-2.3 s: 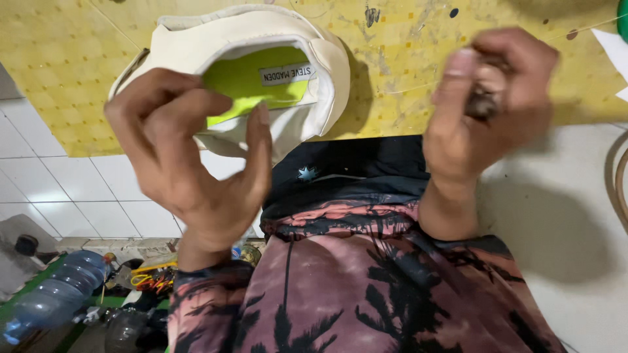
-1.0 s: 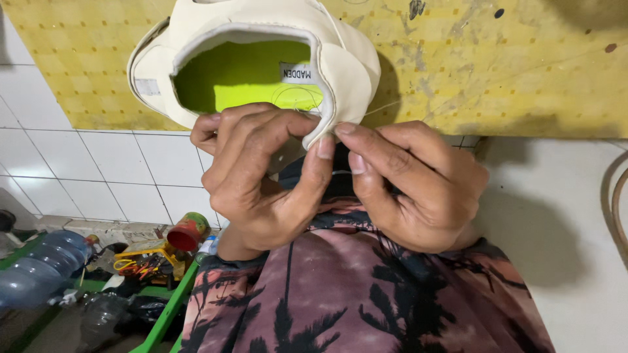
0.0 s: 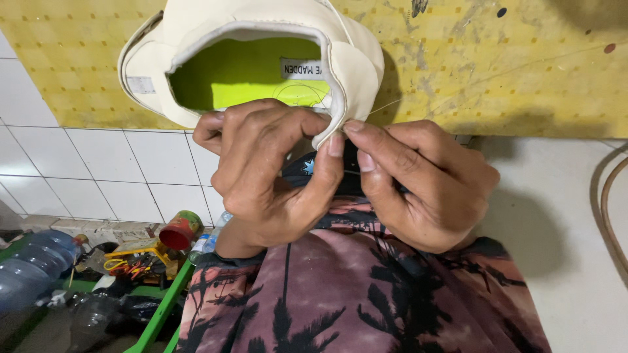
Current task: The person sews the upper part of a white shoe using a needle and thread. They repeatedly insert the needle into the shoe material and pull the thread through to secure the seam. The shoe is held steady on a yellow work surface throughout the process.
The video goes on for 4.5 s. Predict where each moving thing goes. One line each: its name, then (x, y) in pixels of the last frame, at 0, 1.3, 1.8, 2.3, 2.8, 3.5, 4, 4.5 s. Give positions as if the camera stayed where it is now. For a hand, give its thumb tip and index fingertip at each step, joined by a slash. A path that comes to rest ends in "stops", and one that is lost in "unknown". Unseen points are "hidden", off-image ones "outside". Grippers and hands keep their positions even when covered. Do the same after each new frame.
white sneaker with lime insole: (255, 65) (235, 60) (232, 63) (230, 66) (228, 68) (231, 70) (236, 72) (241, 71)
sewing needle with dark handle: hidden hidden hidden (422, 129) (415, 126) (409, 125) (416, 122) (433, 129)
left hand: (334, 129)/(322, 123) (355, 110)/(348, 113) (344, 111)/(343, 108) (334, 118)/(340, 114) (328, 98)/(325, 94) (321, 106)/(341, 99) (338, 105)/(354, 101) (324, 98)/(347, 100)
right hand: (368, 145)/(362, 129) (378, 112)/(357, 97) (389, 92)/(367, 98) (386, 100)/(410, 92) (378, 103)/(388, 104) (381, 97)/(388, 111) (384, 95)/(393, 100) (401, 96)/(403, 115)

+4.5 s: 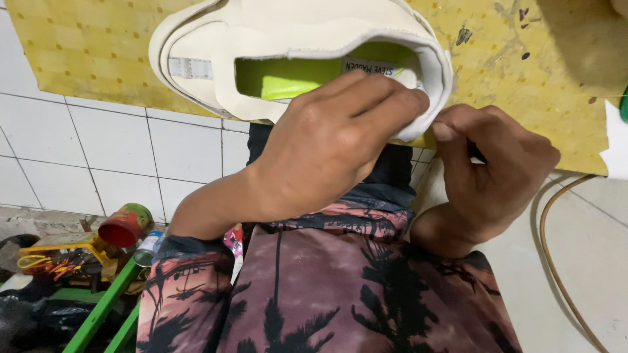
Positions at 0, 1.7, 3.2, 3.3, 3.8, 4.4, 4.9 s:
white sneaker with lime insole: (302, 63) (438, 67) (403, 58) (400, 57) (387, 65) (389, 63) (393, 58)
sewing needle with dark handle: (471, 147) hidden (476, 165) (474, 164) (567, 150) hidden hidden
thin pale sewing thread: hidden (550, 145) (477, 131) (477, 130) (536, 133) (535, 125) (535, 125)
left hand: (387, 104)/(415, 109) (443, 128)/(400, 169) (441, 104)/(373, 125) (444, 109)/(373, 117) (455, 147)/(425, 127) (432, 117)/(421, 116) (428, 113)/(420, 117)
right hand: (446, 112)/(442, 130) outside (436, 130)/(434, 123) (436, 130)/(430, 126) (591, 106)/(595, 94) (436, 146)/(438, 126) (445, 134)/(442, 113)

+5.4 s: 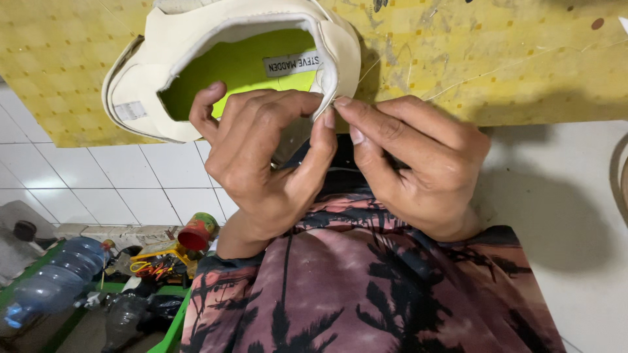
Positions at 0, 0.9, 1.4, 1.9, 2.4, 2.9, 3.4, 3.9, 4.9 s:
white sneaker with lime insole: (234, 69) (214, 69) (196, 74) (197, 78) (201, 76) (199, 75) (218, 73) (207, 73) (220, 73)
sewing needle with dark handle: hidden hidden hidden (381, 138) (395, 125) (395, 120) (390, 118) (385, 115) (406, 131)
left hand: (326, 106)/(321, 114) (321, 113)/(319, 118) (308, 110)/(313, 119) (318, 117)/(317, 121) (317, 87)/(309, 92) (305, 101)/(314, 68) (287, 168)/(296, 175) (319, 92)/(314, 86) (312, 106)/(322, 98)
right hand: (359, 119)/(344, 102) (369, 107)/(325, 92) (344, 103)/(330, 93) (348, 106)/(337, 93) (363, 102)/(368, 96) (367, 101)/(365, 97) (358, 97)/(363, 93) (357, 96)/(358, 96) (374, 102)/(369, 104)

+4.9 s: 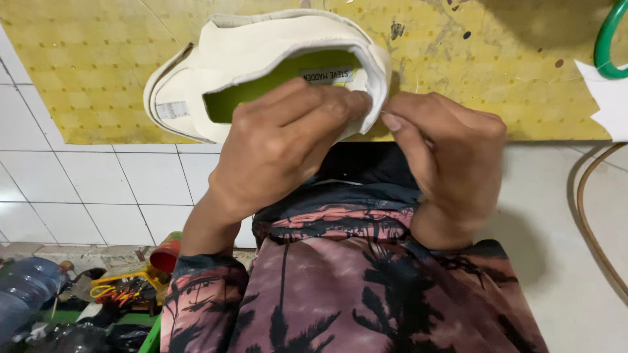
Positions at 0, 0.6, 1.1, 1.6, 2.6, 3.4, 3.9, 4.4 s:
white sneaker with lime insole: (269, 75) (282, 73) (290, 69) (312, 67) (306, 67) (301, 69) (275, 84) (266, 94)
sewing needle with dark handle: (420, 135) (430, 166) (422, 180) (426, 169) (433, 146) (433, 140) (440, 129) (430, 128)
thin pale sewing thread: hidden (375, 112) (378, 99) (396, 100) (386, 108) (380, 104) (374, 189) (285, 198)
left hand: (353, 105)/(362, 99) (336, 83)/(361, 79) (338, 114)/(344, 137) (321, 128)/(329, 145) (373, 90)/(367, 95) (369, 94)/(364, 93) (321, 260)/(331, 245) (234, 249)/(247, 255)
right hand: (393, 110)/(388, 112) (402, 167)/(408, 146) (395, 129)/(383, 95) unknown

